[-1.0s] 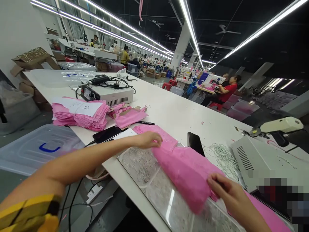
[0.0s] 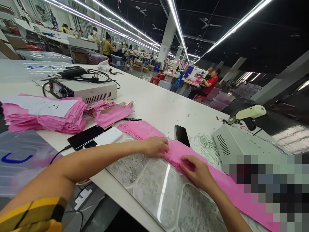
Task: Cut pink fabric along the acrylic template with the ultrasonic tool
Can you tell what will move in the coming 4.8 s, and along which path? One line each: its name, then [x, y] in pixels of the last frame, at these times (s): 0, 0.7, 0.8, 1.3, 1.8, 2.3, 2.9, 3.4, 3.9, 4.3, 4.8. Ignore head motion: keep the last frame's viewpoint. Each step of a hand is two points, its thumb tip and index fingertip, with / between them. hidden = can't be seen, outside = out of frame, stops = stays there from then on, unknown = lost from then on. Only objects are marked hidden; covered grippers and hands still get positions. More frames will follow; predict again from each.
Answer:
sheer pink lace piece: [183, 153] [187, 153] [188, 152] [187, 154] [185, 154] [184, 153] [161, 194] [166, 185] stops
sheer pink lace piece: hidden hidden hidden hidden hidden hidden [184, 157] [184, 157] [184, 155] [212, 149] [226, 226]
left hand: [163, 155]/[164, 155] [173, 153]/[172, 149] [174, 153]/[172, 149] [173, 151]/[173, 146] [176, 145]/[175, 140] [165, 139]/[164, 143] [143, 172]/[146, 173] [157, 160]/[158, 162] [179, 165]/[171, 161] [208, 160]/[199, 159] [200, 228]/[200, 229]
right hand: [182, 163]/[181, 161] [178, 159]/[181, 161] [176, 155]/[180, 159] [175, 153]/[174, 152] [173, 157]/[172, 154] [205, 168]/[198, 160] [178, 169]/[174, 167] [167, 154]/[166, 158] [185, 143]/[185, 147] [244, 145]/[238, 147] outside

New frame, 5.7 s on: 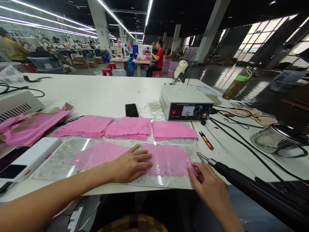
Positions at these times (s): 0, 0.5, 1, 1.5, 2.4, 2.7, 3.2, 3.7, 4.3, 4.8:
sheer pink lace piece: [167, 160] [169, 160] [163, 157] [162, 157] [162, 156] [161, 157] [161, 157] [161, 157] [165, 161] [163, 162]
left hand: [145, 172]/[152, 168] [163, 170]/[168, 169] [185, 172]/[186, 173] [186, 170]/[184, 173] [184, 170]/[184, 172] [182, 167]/[182, 172] [185, 170]/[184, 173] [181, 169]/[183, 173] [169, 196]/[169, 197] [154, 186]/[159, 182]
right hand: [192, 168]/[193, 165] [189, 171]/[186, 173] [192, 174]/[189, 173] [194, 175]/[190, 176] [196, 178]/[184, 172] [196, 178]/[184, 173] [196, 179]/[184, 172] [195, 179]/[184, 175] [199, 182]/[191, 175] [167, 176]/[163, 177]

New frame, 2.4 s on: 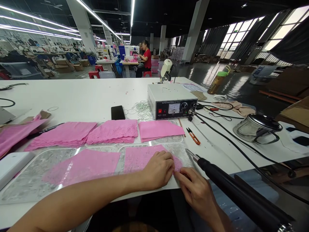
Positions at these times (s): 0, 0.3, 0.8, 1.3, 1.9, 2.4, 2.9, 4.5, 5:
sheer pink lace piece: [150, 159] [149, 159] [149, 159] [148, 159] [153, 163] [152, 163] [152, 161] [152, 163] [148, 166]
left hand: [172, 170]/[172, 173] [170, 167]/[170, 172] [172, 170]/[172, 173] [169, 170]/[171, 173] [153, 202]/[155, 203] [140, 192]/[146, 186] [139, 193]/[144, 185] [138, 195]/[143, 190] [129, 204]/[133, 186]
right hand: [183, 177]/[171, 172] [182, 177]/[171, 173] [183, 178]/[171, 173] [182, 178]/[171, 176] [186, 180]/[178, 175] [153, 179]/[149, 181] [147, 178]/[146, 183] [154, 185]/[147, 193] unknown

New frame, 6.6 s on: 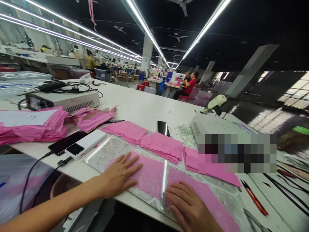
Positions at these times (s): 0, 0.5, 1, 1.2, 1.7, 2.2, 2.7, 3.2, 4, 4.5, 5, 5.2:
plain pink mesh piece: [209, 165] [209, 165] [209, 165] [209, 165] [211, 162] [206, 161] [197, 194] [197, 197] [195, 188] [199, 189] [186, 180] [166, 184]
plain pink mesh piece: hidden hidden hidden hidden hidden hidden hidden hidden hidden hidden [195, 201] [192, 207]
left hand: [135, 181]/[142, 166] [189, 161]/[189, 160] [190, 163]/[188, 160] [189, 162]/[187, 161] [192, 161]/[192, 157] [187, 161]/[186, 162] [173, 190]/[171, 193] [174, 195]/[170, 196] [229, 225]/[223, 225] [222, 215]/[224, 224] [181, 153]/[175, 156] [158, 146]/[153, 150]
right hand: [175, 203]/[167, 194] [213, 164]/[208, 162] [215, 167]/[209, 165] [215, 167]/[210, 165] [205, 168]/[203, 163] [219, 173]/[216, 171] [224, 219]/[216, 210] [234, 230]/[226, 220] outside/[237, 224] outside/[246, 227] [208, 202]/[203, 191] [182, 183]/[180, 171]

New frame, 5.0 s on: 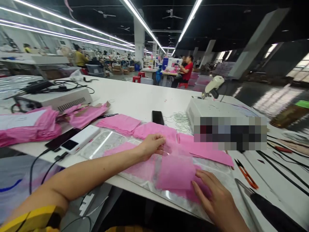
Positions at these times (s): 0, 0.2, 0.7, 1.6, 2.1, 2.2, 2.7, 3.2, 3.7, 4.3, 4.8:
plain pink mesh piece: [175, 164] [154, 169] [140, 167] [132, 160] [131, 163] [130, 163] [134, 163] [131, 160] [132, 161] [143, 160] [143, 160]
left hand: [171, 139]/[165, 143] [147, 136]/[143, 140] [145, 136]/[141, 140] [126, 137]/[125, 138] [121, 143]/[120, 146] [119, 144]/[116, 149] [119, 165]/[125, 161] [120, 160]/[124, 158] [119, 160]/[129, 158] [159, 190]/[162, 189] [159, 192]/[164, 192]
right hand: [196, 181]/[192, 172] [172, 167]/[171, 157] [169, 172]/[171, 167] [173, 186]/[175, 193] [156, 166]/[158, 169] [154, 165]/[158, 170] [157, 157]/[159, 160] [154, 153]/[152, 151] [153, 175]/[146, 176] [177, 165]/[177, 169] [173, 152]/[171, 154]

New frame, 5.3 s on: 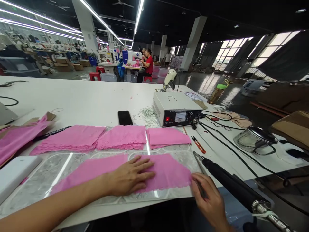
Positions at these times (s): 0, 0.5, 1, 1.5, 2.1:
black ultrasonic cutting tool: [231, 184] [231, 184] [231, 184] [231, 184] [248, 178]
left hand: [147, 186]/[156, 174] [166, 186]/[177, 176] [168, 189]/[175, 183] [178, 184]/[190, 181] [177, 186]/[191, 185]
right hand: [194, 182]/[190, 176] [202, 183]/[195, 179] [204, 186]/[201, 185] [213, 185]/[233, 179] [237, 169]/[242, 161]

